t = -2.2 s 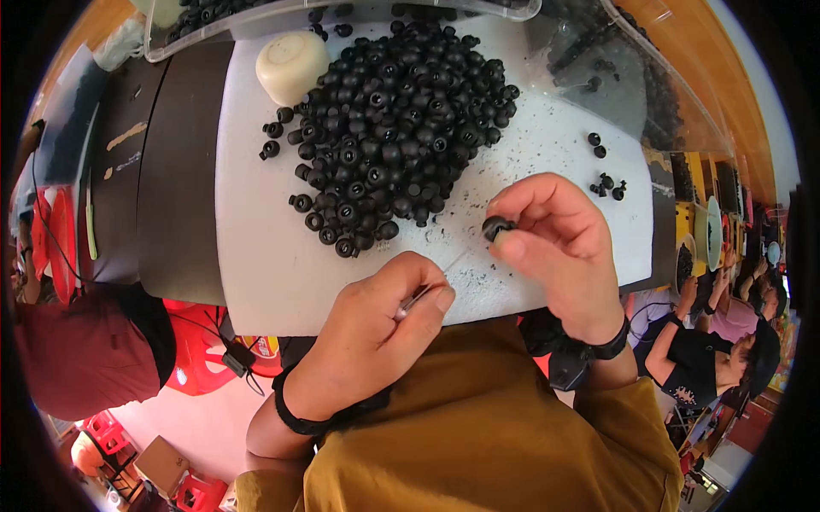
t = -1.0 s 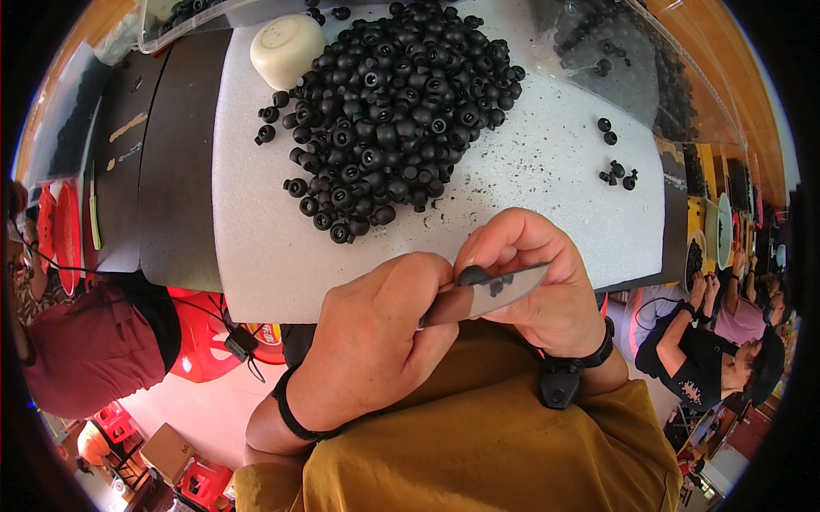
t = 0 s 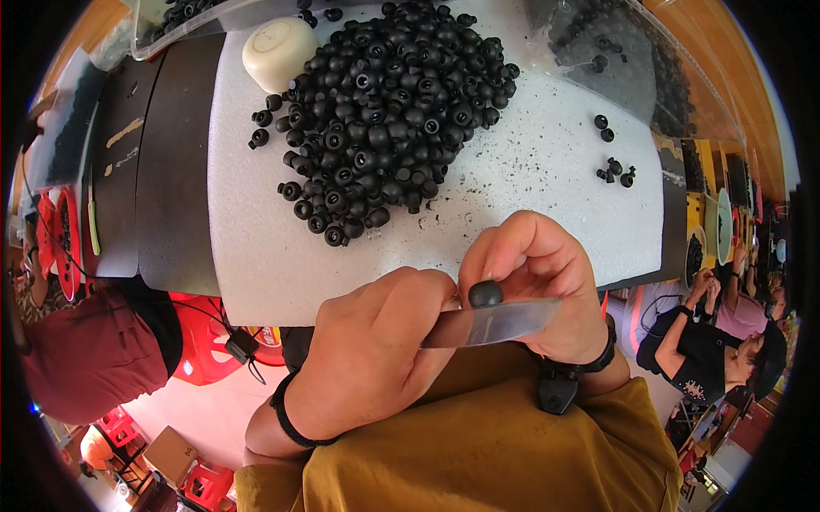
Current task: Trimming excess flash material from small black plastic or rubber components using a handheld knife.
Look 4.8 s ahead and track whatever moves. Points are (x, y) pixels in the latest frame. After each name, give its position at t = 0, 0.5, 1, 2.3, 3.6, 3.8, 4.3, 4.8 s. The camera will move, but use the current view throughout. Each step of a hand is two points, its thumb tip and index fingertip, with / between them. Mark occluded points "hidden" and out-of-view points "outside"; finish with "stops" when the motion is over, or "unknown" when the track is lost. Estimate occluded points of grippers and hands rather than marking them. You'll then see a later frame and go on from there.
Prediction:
small steel knife: (484, 325) (482, 314) (485, 323) (426, 264) stops
left hand: (449, 316)/(442, 298) (453, 308)/(444, 293) (454, 312)/(444, 298) (461, 310)/(469, 313) (432, 284)/(426, 283) stops
right hand: (493, 327)/(489, 273) (499, 332)/(490, 282) (508, 336)/(495, 280) (487, 335)/(488, 296) (715, 66)/(732, 50) (561, 104)/(574, 63) (523, 135)/(515, 110) (530, 178)/(531, 152)

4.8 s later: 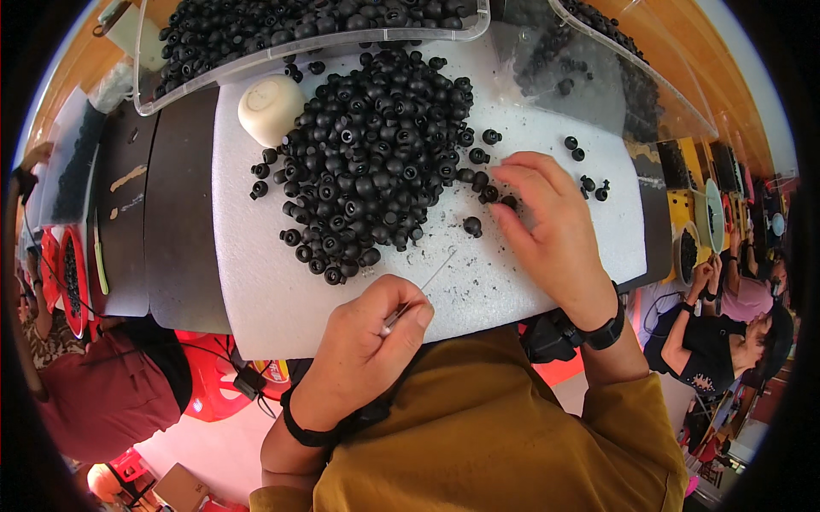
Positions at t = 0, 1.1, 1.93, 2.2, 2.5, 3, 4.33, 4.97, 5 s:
small steel knife: (420, 291) (427, 318) (481, 340) (446, 278) (412, 333) (453, 287) (463, 323) stops
black ball-shaped plastic part: (509, 202) (487, 308) (487, 318) (496, 402) (494, 327) (480, 336) (483, 308) (482, 330) (484, 323)
left hand: (422, 314)/(417, 310) (430, 328)/(428, 322) (457, 336)/(443, 318) (436, 315)/(432, 306) (448, 329)/(442, 327) (461, 334)/(457, 347) (447, 342)/(449, 332) (442, 334)/(441, 312) (441, 333)/(440, 313)
right hand: (506, 207)/(504, 184) (484, 333)/(490, 294) (489, 356)/(496, 311) (492, 399)/(503, 365) (490, 363)/(501, 319) (479, 360)/(484, 327) (479, 344)/(487, 302) (483, 359)/(489, 318) (485, 352)/(494, 310)

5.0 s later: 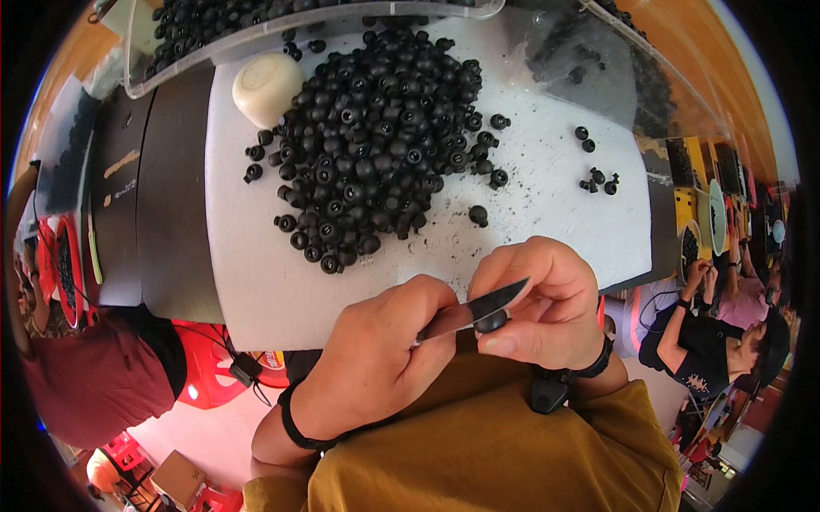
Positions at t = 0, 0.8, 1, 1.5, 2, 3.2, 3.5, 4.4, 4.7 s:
small steel knife: (469, 312) (380, 301) (379, 299) (384, 304) (392, 302) (449, 318) (454, 317) (440, 289) (448, 275)
black ball-shaped plastic part: (491, 321) (716, 63) hidden hidden hidden hidden hidden hidden hidden
black ball-shaped plastic part: (478, 215) (478, 215) (478, 215) (454, 216) (449, 222) (455, 298) (460, 301) (494, 326) (487, 328)
left hand: (443, 328)/(442, 307) (402, 311)/(396, 319) (399, 312)/(395, 320) (402, 316)/(401, 318) (406, 319)/(406, 316) (434, 330)/(435, 307) (438, 330)/(434, 307) (460, 328)/(453, 336) (467, 324)/(461, 330)
right hand: (490, 351)/(502, 308) (711, 77)/(716, 67) (676, 98)/(690, 78) (475, 234)/(481, 214) (457, 239)/(462, 217) (460, 326)/(463, 291) (459, 330)/(468, 298) (488, 355)/(505, 317) (482, 355)/(492, 320)

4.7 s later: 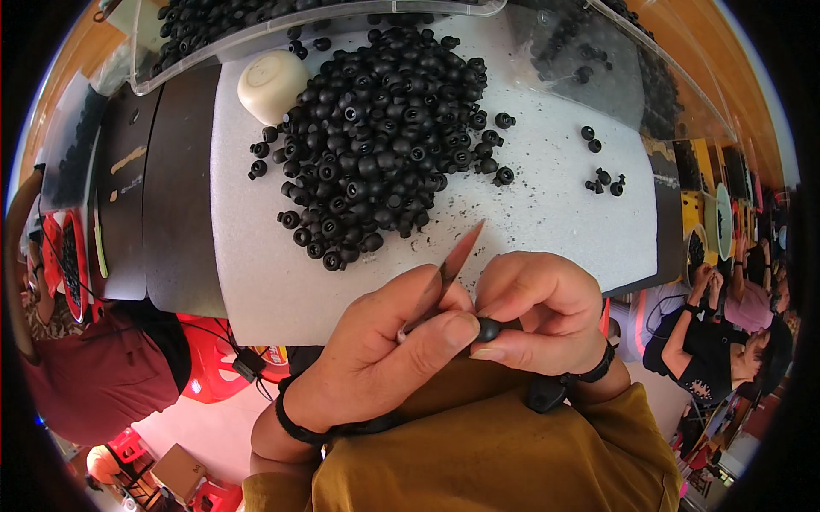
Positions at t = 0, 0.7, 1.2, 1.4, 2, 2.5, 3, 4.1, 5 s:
small steel knife: (447, 274) (477, 339) (455, 280) (444, 279) (428, 287) (424, 279) (423, 278) (432, 276) (432, 297)
black ball-shaped plastic part: (486, 329) (485, 318) (512, 323) (544, 279) (492, 295) (542, 239) (692, 35) hidden hidden
black ball-shaped plastic part: (504, 175) (504, 175) (504, 175) (504, 175) (504, 175) (504, 175) (504, 175) (513, 182) (490, 294)
left hand: (465, 324)/(460, 330) (458, 337)/(450, 318) (442, 306)/(428, 298) (442, 301)/(428, 298) (440, 305)/(427, 298) (431, 305)/(422, 302) (428, 305)/(419, 303) (433, 305)/(424, 298) (434, 315)/(428, 305)
right hand: (481, 356)/(492, 320) (484, 353)/(494, 310) (502, 368)/(519, 322) (538, 317)/(553, 260) (490, 322)/(500, 282) (531, 267)/(557, 228) (689, 44)/(691, 30) (507, 193)/(513, 174) (490, 325)/(506, 270)

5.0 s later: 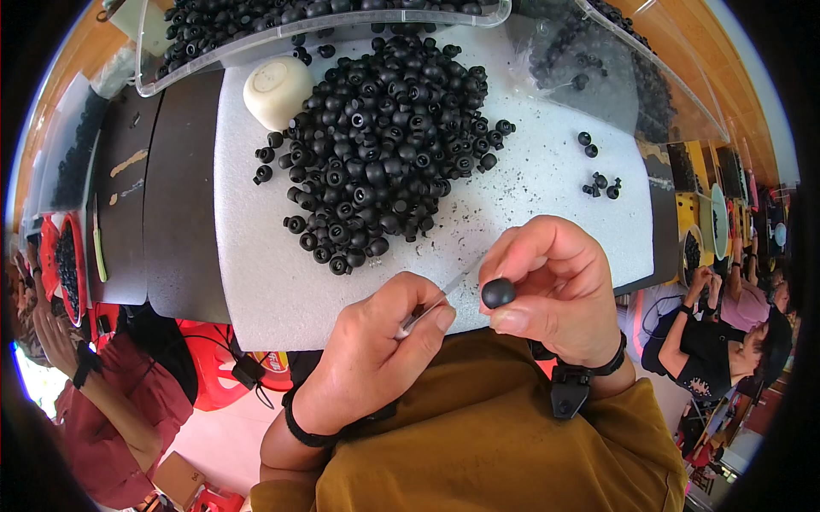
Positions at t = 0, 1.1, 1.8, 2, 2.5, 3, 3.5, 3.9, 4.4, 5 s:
small steel knife: (438, 300) (472, 321) (470, 322) (471, 321) (472, 322) (499, 363) (488, 377) (494, 394) (439, 361) (434, 339)
black ball-shaped plastic part: (497, 293) (480, 302) (478, 304) (480, 304) (489, 301) (503, 322) (489, 367) (499, 382) (491, 388) (488, 379)
left hand: (441, 316)/(434, 307) (448, 340)/(450, 313) (448, 342)/(449, 314) (449, 342)/(451, 315) (453, 341)/(452, 320) (469, 353)/(464, 338) (458, 373)/(455, 361) (462, 387)/(463, 375) (461, 389)/(452, 380) (464, 377)/(462, 380)
right hand: (498, 323)/(512, 270) (487, 323)/(484, 287) (486, 324)/(479, 289) (486, 324)/(479, 289) (497, 322)/(492, 283) (507, 340)/(496, 301) (497, 388)/(490, 349) (502, 402)/(504, 367) (497, 405)/(500, 374) (497, 390)/(491, 365)

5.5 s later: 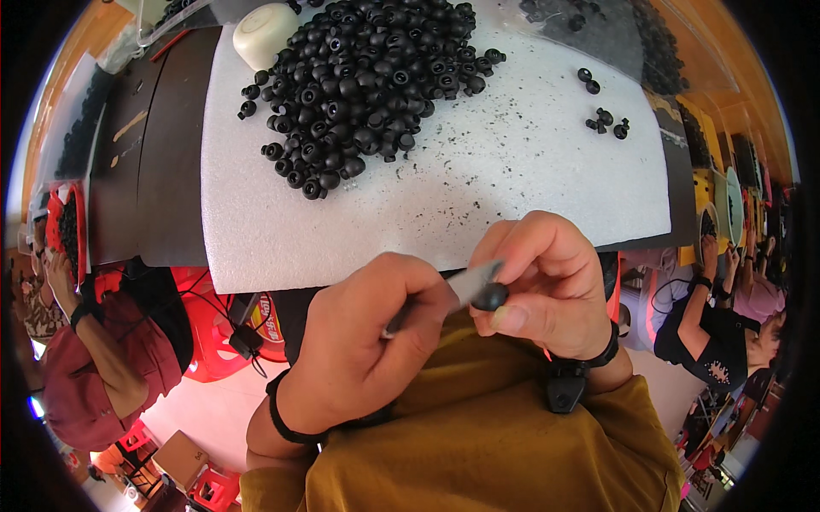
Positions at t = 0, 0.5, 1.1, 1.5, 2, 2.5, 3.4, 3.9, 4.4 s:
small steel knife: (448, 294) (488, 321) (494, 321) (461, 255) (365, 216) (359, 234) (378, 244) (383, 225) (435, 237)
black ball-shaped plastic part: (489, 296) (490, 294) (496, 292) (535, 323) outside hidden hidden hidden hidden
black ball-shaped plastic part: hidden hidden hidden hidden hidden hidden (503, 99) (421, 173) (409, 196)
left hand: (441, 304)/(434, 295) (454, 307)/(446, 296) (458, 307)/(449, 292) (431, 271)/(420, 254) (377, 241)/(372, 244) (374, 249)/(367, 251) (378, 260)/(373, 251) (391, 242)/(387, 239) (405, 248)/(394, 228)
right hand: (500, 323)/(494, 278) (490, 336)/(497, 278) (489, 333)/(511, 276) (522, 385)/(546, 327) (629, 20)/outside (630, 35)/(636, 14) (528, 108)/(509, 83) (444, 196)/(423, 147) (428, 240)/(404, 185)

